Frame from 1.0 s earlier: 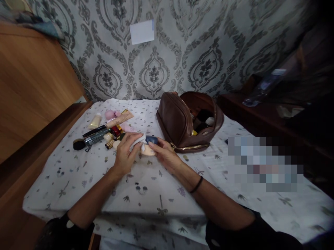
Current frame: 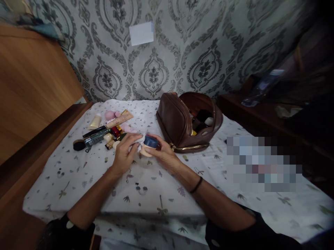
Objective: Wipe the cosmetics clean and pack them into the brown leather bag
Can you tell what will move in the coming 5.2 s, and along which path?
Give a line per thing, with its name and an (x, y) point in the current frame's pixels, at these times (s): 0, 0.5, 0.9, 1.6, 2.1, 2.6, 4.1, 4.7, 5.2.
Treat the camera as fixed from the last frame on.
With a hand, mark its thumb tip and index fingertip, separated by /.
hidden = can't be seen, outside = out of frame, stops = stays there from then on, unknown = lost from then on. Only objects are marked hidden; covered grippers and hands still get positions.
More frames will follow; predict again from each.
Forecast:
peach jar with navy lid: (150, 145) (150, 142) (150, 143) (147, 145) (146, 142) (150, 140) (149, 147) (147, 142) (202, 75)
white wipe: (140, 142) (138, 140) (137, 141) (136, 140) (135, 139) (137, 141) (143, 145) (133, 139) (136, 141)
left hand: (138, 143)/(144, 138) (137, 141)/(142, 137) (137, 140)/(140, 135) (137, 140)/(140, 134) (136, 139)/(137, 133) (141, 141)/(140, 136) (140, 146)/(147, 140) (134, 142)/(137, 134) (139, 144)/(138, 137)
right hand: (145, 148)/(147, 135) (151, 142)/(149, 136) (152, 141)/(149, 135) (151, 142)/(146, 137) (152, 137)/(146, 135) (156, 133)/(149, 136) (146, 153)/(146, 137) (144, 152)/(146, 134) (198, 85)/(210, 68)

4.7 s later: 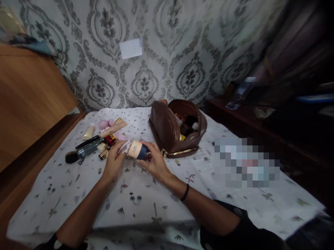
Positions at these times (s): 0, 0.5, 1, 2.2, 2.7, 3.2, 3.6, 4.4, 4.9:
peach jar with navy lid: (138, 150) (183, 87) hidden hidden hidden (161, 101) (161, 101) (161, 101) hidden
white wipe: (125, 147) (129, 149) (131, 151) (135, 153) (133, 151) (98, 122) (107, 130) (130, 150) (138, 153)
round pink jar: (104, 124) (104, 124) (104, 124) (104, 124) (104, 124) hidden hidden (139, 148) (144, 153)
left hand: (127, 150)/(129, 142) (131, 152)/(131, 145) (131, 153)/(131, 147) (134, 153)/(135, 147) (134, 150)/(138, 147) (99, 123)/(102, 119) (108, 124)/(105, 120) (137, 153)/(135, 137) (138, 159)/(143, 145)
right hand: (136, 160)/(137, 142) (179, 96)/(188, 81) unknown

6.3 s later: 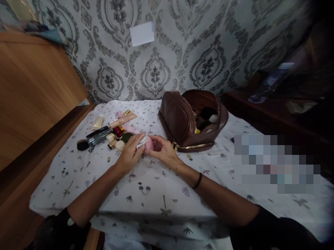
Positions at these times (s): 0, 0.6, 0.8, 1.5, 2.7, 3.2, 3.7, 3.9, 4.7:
white wipe: (142, 142) (142, 156) (135, 143) (132, 139) (135, 148) (136, 144) (146, 148) (146, 147) (137, 139)
round pink jar: (151, 144) (142, 143) (144, 144) (145, 146) (146, 147) (145, 155) (146, 154) (152, 150) (146, 143)
left hand: (143, 145)/(147, 133) (146, 151)/(146, 141) (138, 142)/(145, 142) (134, 137)/(137, 137) (138, 139)/(141, 145) (139, 140)/(141, 144) (145, 148)/(147, 149) (145, 150)/(147, 152) (136, 139)/(138, 136)
right hand: (144, 151)/(145, 139) (144, 149)/(146, 137) (143, 152)/(144, 135) (141, 156)/(143, 140) (140, 157)/(144, 138) (139, 166)/(142, 142) (139, 162)/(145, 140) (140, 157)/(146, 150) (145, 150)/(145, 139)

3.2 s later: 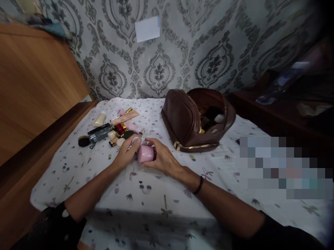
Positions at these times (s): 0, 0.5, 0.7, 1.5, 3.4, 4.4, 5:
white wipe: (138, 142) (148, 146) (148, 145) (139, 137) (138, 156) hidden (139, 158)
round pink jar: (146, 153) (147, 153) (153, 149) (147, 142) (184, 103) (184, 104) hidden
left hand: (141, 138)/(142, 142) (147, 147)/(149, 148) (147, 149)/(149, 151) (138, 137)/(140, 134) (146, 146)/(140, 144) unknown
right hand: (140, 165)/(143, 141) (140, 160)/(146, 138) (142, 155)/(147, 148) (147, 148)/(147, 137) (189, 102)/(187, 102) (187, 105)/(187, 102) (186, 103)/(182, 102)

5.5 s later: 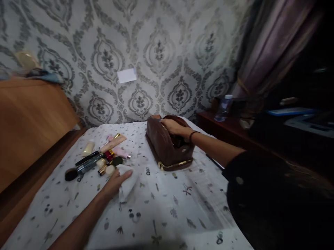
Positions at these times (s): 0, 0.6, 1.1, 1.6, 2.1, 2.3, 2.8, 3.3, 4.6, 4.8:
white wipe: (127, 182) (125, 176) (102, 148) (111, 154) (122, 162) (123, 162) (125, 163) (127, 163) (126, 162) (126, 160)
red jar with gold lid: (110, 155) (110, 155) (110, 155) (119, 157) (131, 160) (133, 162) (139, 170) (136, 165) stops
left hand: (133, 170)/(131, 171) (127, 169)/(130, 166) (106, 147)/(103, 143) (115, 156)/(111, 151) (131, 160)/(131, 151) (124, 157)/(130, 150) (135, 168)/(141, 165) (128, 157)/(131, 161) (127, 159)/(130, 154) (125, 159)/(128, 151)
right hand: (161, 126)/(159, 125) (129, 162)/(127, 159) (131, 164)/(130, 162) (130, 168)/(129, 167) (127, 170)/(127, 158) (127, 172)/(131, 161) (131, 176)/(132, 165) (129, 172)/(137, 163) (129, 173)/(134, 158) (131, 165)/(132, 158)

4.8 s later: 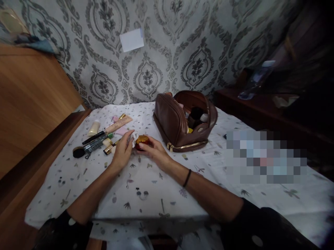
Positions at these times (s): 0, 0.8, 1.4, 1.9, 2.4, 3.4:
white wipe: (133, 140) (141, 140) (130, 140) (141, 142) (144, 140) hidden
red jar with gold lid: (142, 143) (146, 142) (141, 139) (144, 145) (147, 134) (145, 134)
left hand: (132, 138)/(135, 131) (137, 142)/(142, 135) (130, 137)/(135, 133) (138, 143)/(143, 137) (141, 148)/(149, 145) unknown
right hand: (139, 145)/(139, 138) (146, 135)/(144, 138) (146, 137)/(142, 136) (144, 141)/(145, 140) (152, 132)/(146, 136) (144, 143)/(148, 125)

